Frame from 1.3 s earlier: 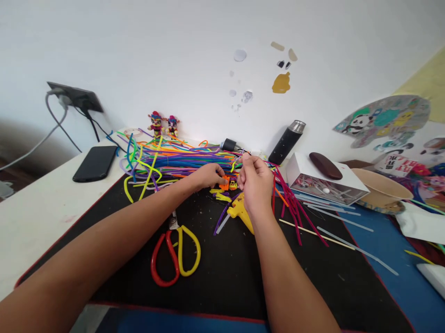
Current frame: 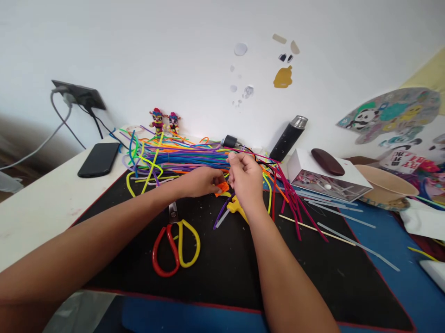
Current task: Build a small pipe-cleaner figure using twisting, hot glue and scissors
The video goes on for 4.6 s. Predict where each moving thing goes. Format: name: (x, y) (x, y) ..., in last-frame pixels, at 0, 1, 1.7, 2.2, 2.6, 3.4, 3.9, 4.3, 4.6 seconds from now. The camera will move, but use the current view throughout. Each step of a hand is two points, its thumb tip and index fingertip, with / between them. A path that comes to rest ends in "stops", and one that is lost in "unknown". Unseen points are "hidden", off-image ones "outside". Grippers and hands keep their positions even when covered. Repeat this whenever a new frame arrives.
folded orange pipe cleaner piece: (221, 191) (222, 196) (223, 200) (221, 198) (209, 218) stops
folded orange pipe cleaner piece: (224, 186) (221, 188) (223, 195) (221, 194) (220, 200) (212, 207) stops
folded yellow pipe cleaner piece: (226, 194) hidden hidden hidden hidden hidden (226, 197) (223, 197) (218, 201)
left hand: (219, 190)/(220, 188) (220, 189)/(219, 188) (216, 198)/(217, 199) (218, 196)/(219, 194) (212, 201)/(214, 202) (214, 200)/(215, 202) (223, 194)/(225, 195) (219, 197)/(218, 197) (212, 198)/(213, 199)
right hand: (231, 149)/(229, 163) (226, 155)/(223, 164) (222, 156)/(222, 167) (218, 159)/(219, 170) (214, 161)/(216, 173) (219, 157)/(222, 171) (229, 150)/(227, 164) (226, 152)/(225, 165) (224, 155)/(224, 166)

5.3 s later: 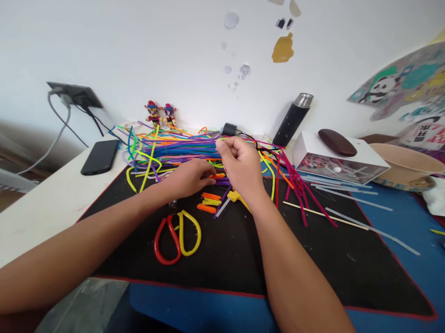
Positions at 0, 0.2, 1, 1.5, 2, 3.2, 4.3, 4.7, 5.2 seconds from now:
folded orange pipe cleaner piece: (219, 176) (220, 176) (215, 174) (217, 192) stops
left hand: (214, 180)/(215, 178) (217, 179)/(217, 176) (211, 174)/(213, 175) (212, 189)/(215, 190) (210, 179)/(214, 183) (214, 186)/(210, 195) (216, 166)/(218, 171) (221, 169)/(224, 172) (208, 204)/(208, 197)
right hand: (216, 139)/(219, 154) (217, 140)/(219, 154) (214, 142)/(219, 156) (214, 142)/(218, 156) (218, 138)/(218, 151) (215, 131)/(212, 149) (243, 119)/(234, 137) (238, 122)/(233, 142) (235, 123)/(228, 144)

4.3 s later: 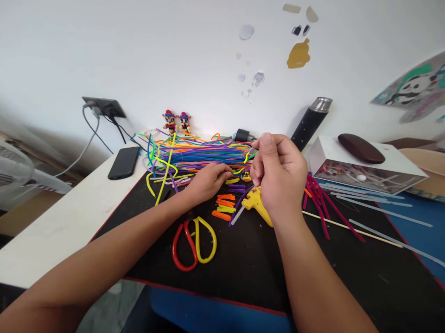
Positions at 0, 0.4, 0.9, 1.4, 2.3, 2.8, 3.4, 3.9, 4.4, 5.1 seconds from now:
blue pipe cleaner: hidden hidden hidden hidden hidden (211, 138) (220, 156) (217, 161) (247, 142) (223, 145)
folded orange pipe cleaner piece: (221, 216) (221, 216) (225, 213) (225, 202) (228, 205) stops
folded yellow pipe cleaner piece: (225, 209) (225, 209) (228, 208) (230, 199) stops
left hand: (231, 173)/(233, 178) (236, 176)/(238, 179) (223, 211)/(223, 204) (224, 200)/(224, 200) (214, 158)/(213, 160) (205, 146)/(206, 147) (212, 157)/(217, 157) (211, 160)/(217, 161) (199, 151)/(203, 146) (206, 129)/(211, 132)
right hand: (265, 132)/(254, 148) (259, 135)/(252, 153) (255, 135)/(247, 154) (236, 144)/(235, 161) (239, 146)/(237, 160) (230, 151)/(231, 166) (225, 157)/(226, 158) (224, 161)/(218, 167) (274, 139)/(254, 147) (251, 143)/(230, 155)

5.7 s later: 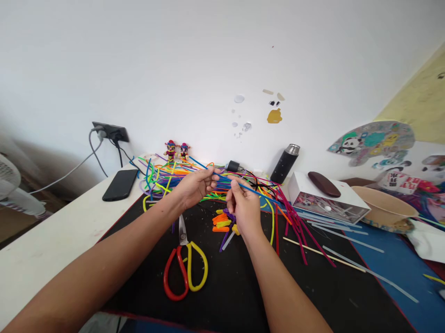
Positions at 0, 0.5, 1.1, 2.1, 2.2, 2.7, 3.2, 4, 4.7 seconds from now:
blue pipe cleaner: (229, 179) (231, 189) (215, 187) (209, 175) (210, 175) (206, 172) (210, 174) stops
left hand: (216, 167)/(217, 172) (227, 178)/(226, 187) (219, 173)/(214, 180) (208, 160)/(206, 164) (209, 160)/(207, 165) (205, 155)/(201, 159) (209, 159)/(205, 164) stops
right hand: (233, 178)/(229, 178) (236, 177)/(229, 190) (213, 189)/(213, 206) (217, 188)/(213, 195) (217, 187)/(213, 195) (224, 181)/(217, 189) (222, 181)/(208, 198) stops

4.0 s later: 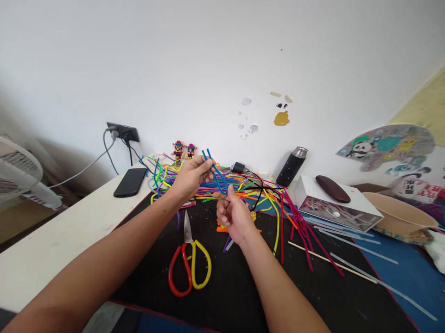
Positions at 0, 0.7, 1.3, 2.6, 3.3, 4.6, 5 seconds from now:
right hand: (228, 181)/(215, 197) (226, 182)/(214, 196) (223, 185)/(215, 198) (219, 188)/(215, 202) (217, 189)/(215, 204) (217, 189)/(216, 207) (215, 191)/(214, 209)

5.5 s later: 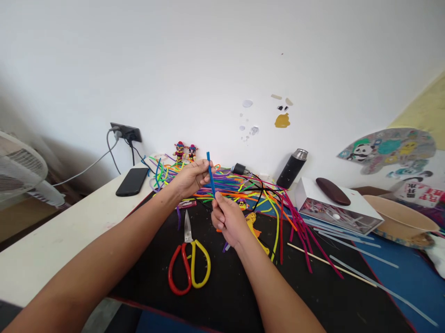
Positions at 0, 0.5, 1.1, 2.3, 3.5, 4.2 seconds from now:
blue pipe cleaner: (211, 177) (213, 177) (214, 177) (231, 181) (236, 184) (227, 190)
left hand: (212, 164)/(211, 167) (212, 162)/(211, 166) (213, 166)/(213, 167) (225, 179)/(226, 180) (234, 185)/(227, 189) (224, 194)/(218, 198)
right hand: (217, 190)/(215, 207) (220, 189)/(214, 204) (220, 189)/(219, 204) (234, 184)/(234, 194) (234, 183)/(237, 201) (230, 186)/(233, 199)

